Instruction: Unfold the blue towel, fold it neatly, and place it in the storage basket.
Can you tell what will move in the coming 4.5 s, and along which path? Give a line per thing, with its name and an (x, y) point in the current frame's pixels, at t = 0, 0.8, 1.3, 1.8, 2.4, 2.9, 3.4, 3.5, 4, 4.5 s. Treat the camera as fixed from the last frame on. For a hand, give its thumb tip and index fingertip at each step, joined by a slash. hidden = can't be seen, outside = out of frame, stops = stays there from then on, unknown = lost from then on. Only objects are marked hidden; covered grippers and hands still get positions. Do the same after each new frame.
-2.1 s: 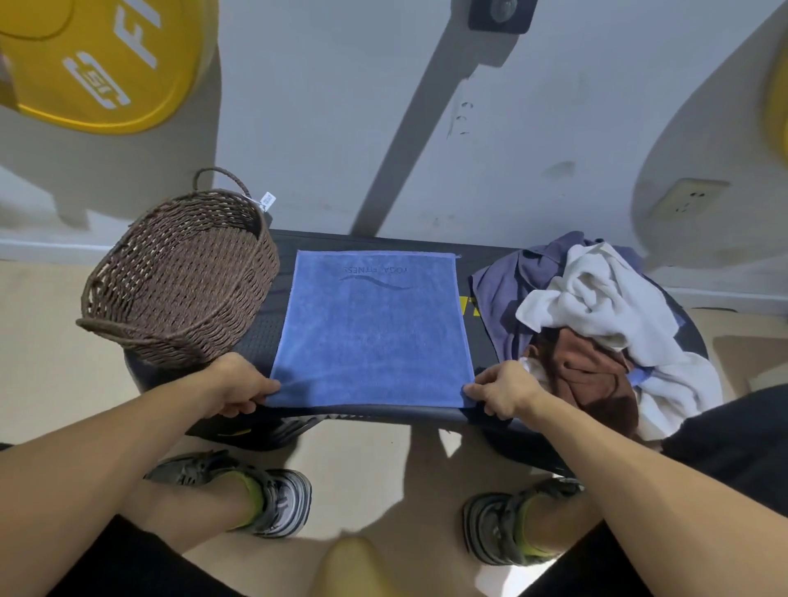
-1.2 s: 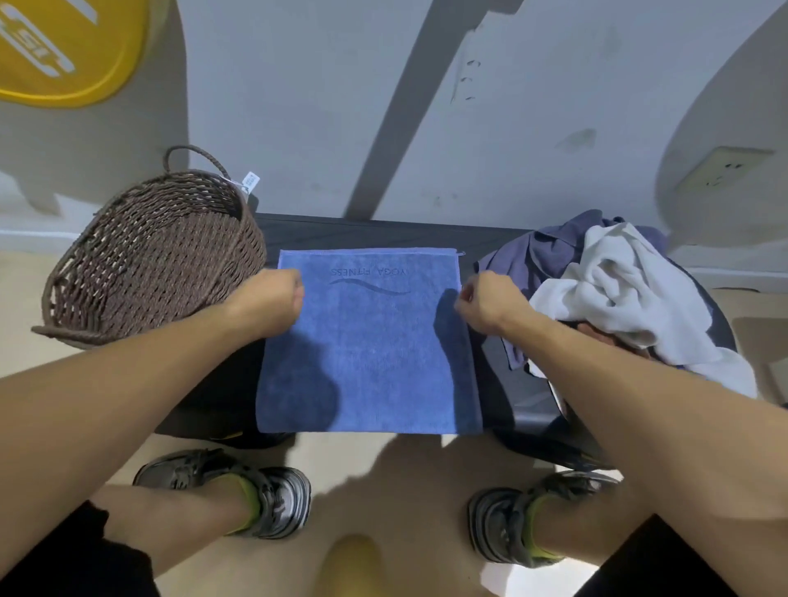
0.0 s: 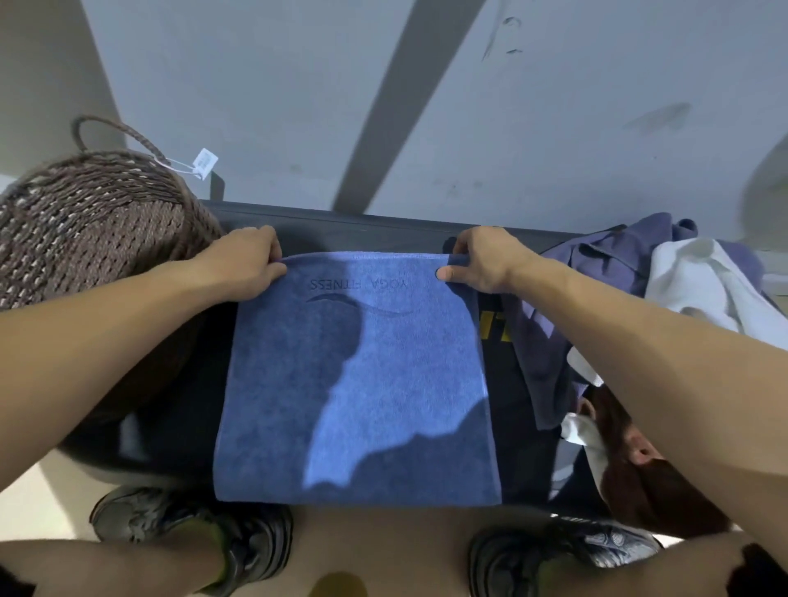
blue towel: (359, 375) (379, 359) (385, 295) (378, 228) (385, 376) (385, 396) (381, 368) stops
left hand: (284, 263)/(276, 258) (234, 242)/(221, 261) (207, 162)/(227, 185) (208, 275)/(225, 251) (237, 470)/(255, 462) (227, 482)/(233, 476) (253, 348)/(257, 345) (256, 329)/(259, 324) (277, 306)/(267, 300) (281, 325)/(278, 312)
right hand: (436, 274)/(459, 261) (528, 220)/(532, 239) (580, 172)/(576, 191) (616, 263)/(620, 283) (506, 477)/(521, 489) (505, 449)/(515, 460) (507, 342)/(509, 364) (508, 324)/(515, 349) (520, 315)/(516, 339) (465, 345)/(492, 331)

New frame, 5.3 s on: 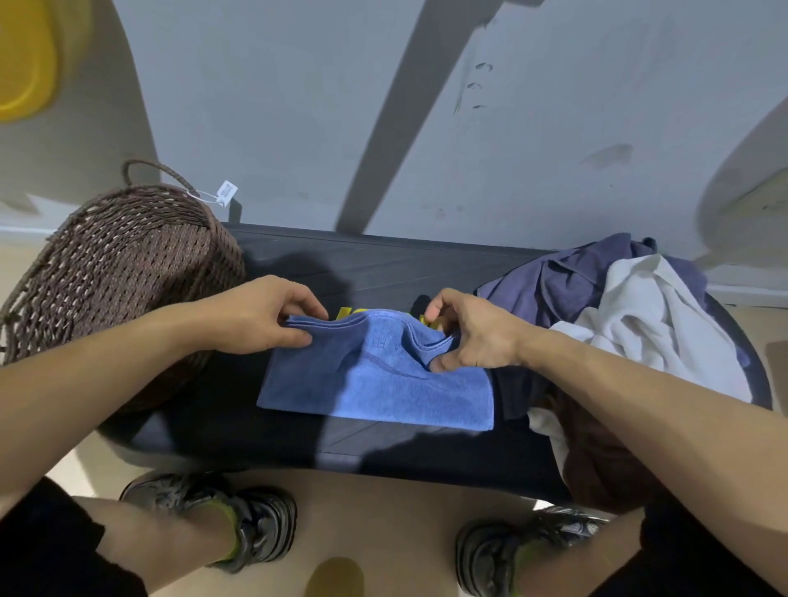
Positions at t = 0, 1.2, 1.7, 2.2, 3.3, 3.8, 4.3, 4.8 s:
blue towel: (376, 372) (371, 354) (372, 341) (394, 388) (439, 379) (452, 308) (429, 263) (407, 270)
left hand: (307, 341)/(324, 325) (275, 295)/(280, 319) (283, 306)/(284, 322) (291, 390)/(276, 360) (460, 322)/(462, 274) (426, 239)/(423, 221) (395, 176)/(387, 148) (349, 292)/(343, 264)
right hand: (432, 369)/(432, 325) (469, 313)/(477, 326) (463, 334)/(480, 347) (489, 371)/(512, 377) (506, 385)/(474, 359) (541, 249)/(506, 250) (493, 209)/(478, 204) (459, 300)/(462, 279)

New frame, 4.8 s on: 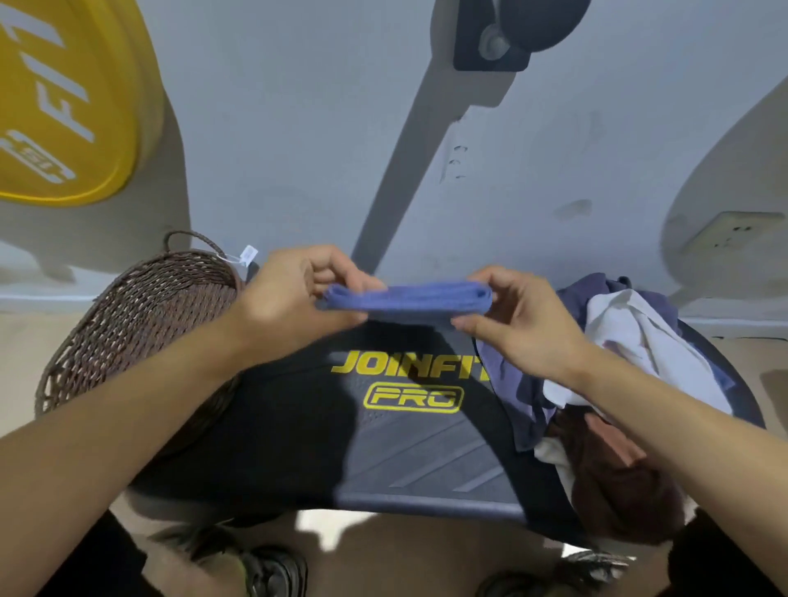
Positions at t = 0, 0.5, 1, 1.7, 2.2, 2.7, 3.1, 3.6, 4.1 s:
blue towel: (409, 302) (406, 426) (410, 427) (413, 409) (412, 409) (421, 412) (414, 404) (412, 400) (418, 414)
left hand: (362, 323)/(357, 297) (360, 497)/(368, 497) (378, 458)/(358, 450) (383, 364)/(375, 371) (388, 368)/(370, 374) (399, 399)/(394, 368) (406, 460)/(405, 416) (388, 440)/(391, 422) (398, 449)/(373, 427)
right hand: (454, 326)/(455, 307) (436, 497)/(451, 492) (436, 423)/(442, 436) (450, 374)/(451, 379) (450, 375)/(471, 393) (452, 365)/(469, 361) (429, 458)/(424, 414) (435, 462)/(431, 407) (442, 423)/(452, 412)

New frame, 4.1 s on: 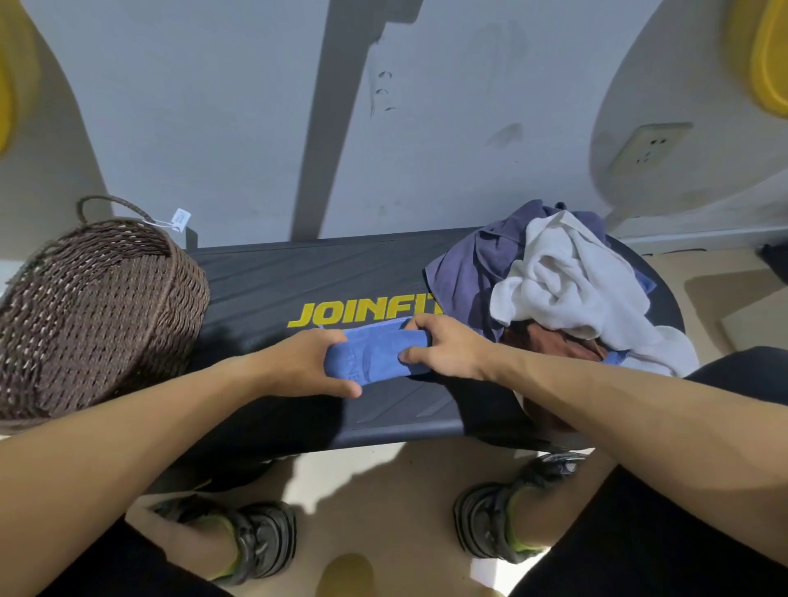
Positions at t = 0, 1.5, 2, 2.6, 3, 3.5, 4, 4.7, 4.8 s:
blue towel: (376, 352) (385, 378) (397, 389) (397, 389) (379, 298) (352, 326) (126, 319) (50, 370) (56, 376)
left hand: (359, 385)/(334, 370) (358, 371)/(349, 351) (391, 432)/(364, 392) (422, 379)/(419, 347) (388, 282)/(396, 280) (350, 262)/(361, 240) (101, 209)/(123, 235) (23, 341)/(21, 332) (29, 338)/(29, 329)
right hand: (400, 357)/(409, 346) (410, 365)/(429, 355) (428, 375)/(402, 345) (418, 354)/(386, 326) (369, 318)/(363, 306) (347, 356)/(348, 317) (158, 314)/(185, 348) (97, 352)/(102, 348) (100, 360)/(110, 356)

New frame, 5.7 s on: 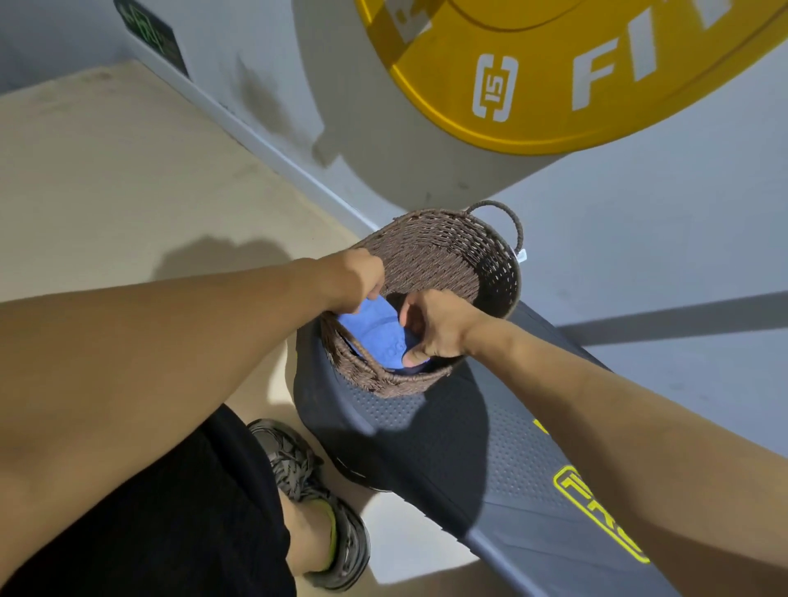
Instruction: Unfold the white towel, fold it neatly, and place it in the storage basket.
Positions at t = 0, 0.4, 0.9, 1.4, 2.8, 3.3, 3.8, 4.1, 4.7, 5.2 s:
blue towel: (377, 330) (392, 326) stops
white towel: outside outside outside outside (598, 517) (607, 526) (602, 504) (613, 506) (632, 532) (672, 523)
left hand: (353, 298)/(373, 291) (419, 293)/(424, 280) outside outside (707, 524)/(648, 503) (678, 488)/(691, 472) (686, 445)/(675, 445) (714, 510)/(684, 448) outside/(722, 519) (741, 465)/(735, 495)
right hand: (406, 365)/(406, 327) (561, 355)/(567, 351) outside outside (688, 501)/(685, 508) (702, 489)/(676, 478) (694, 472)/(697, 449) (698, 500)/(671, 426) (723, 513)/(723, 492) (765, 560)/outside

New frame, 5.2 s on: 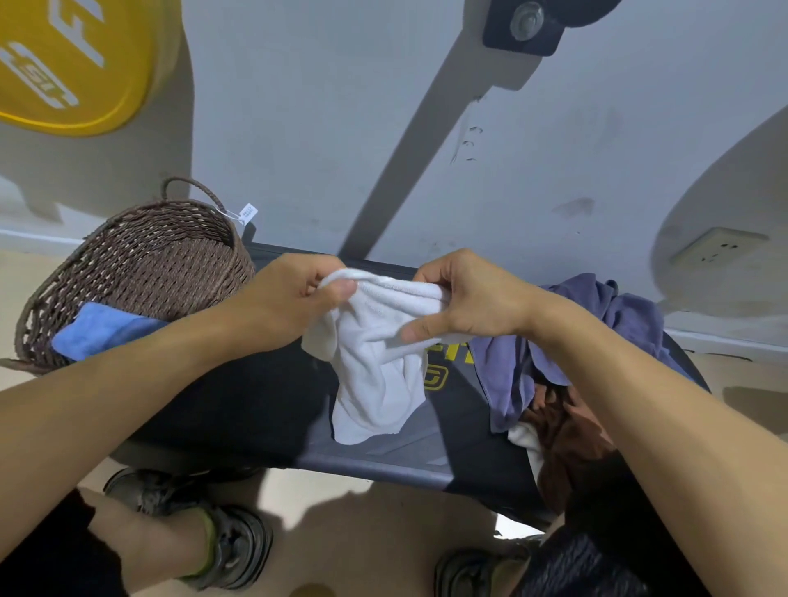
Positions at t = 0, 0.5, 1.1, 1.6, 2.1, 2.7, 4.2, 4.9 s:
white towel: (376, 351) (386, 349) (393, 363) (397, 360) (386, 348) (394, 346) (388, 352) (392, 369)
left hand: (356, 282)/(348, 306) (355, 296)/(338, 309) (346, 301)/(338, 301) (344, 313)/(335, 309) (317, 260)/(309, 290) (357, 354)/(321, 378) (361, 397)/(348, 391) (366, 424)/(349, 413)
right hand: (401, 337)/(423, 316) (470, 366)/(458, 351) (443, 299)/(451, 305) (470, 312)/(454, 307) (457, 322)/(456, 297) (461, 354)/(476, 360) (440, 415)/(432, 399) (415, 443)/(410, 406)

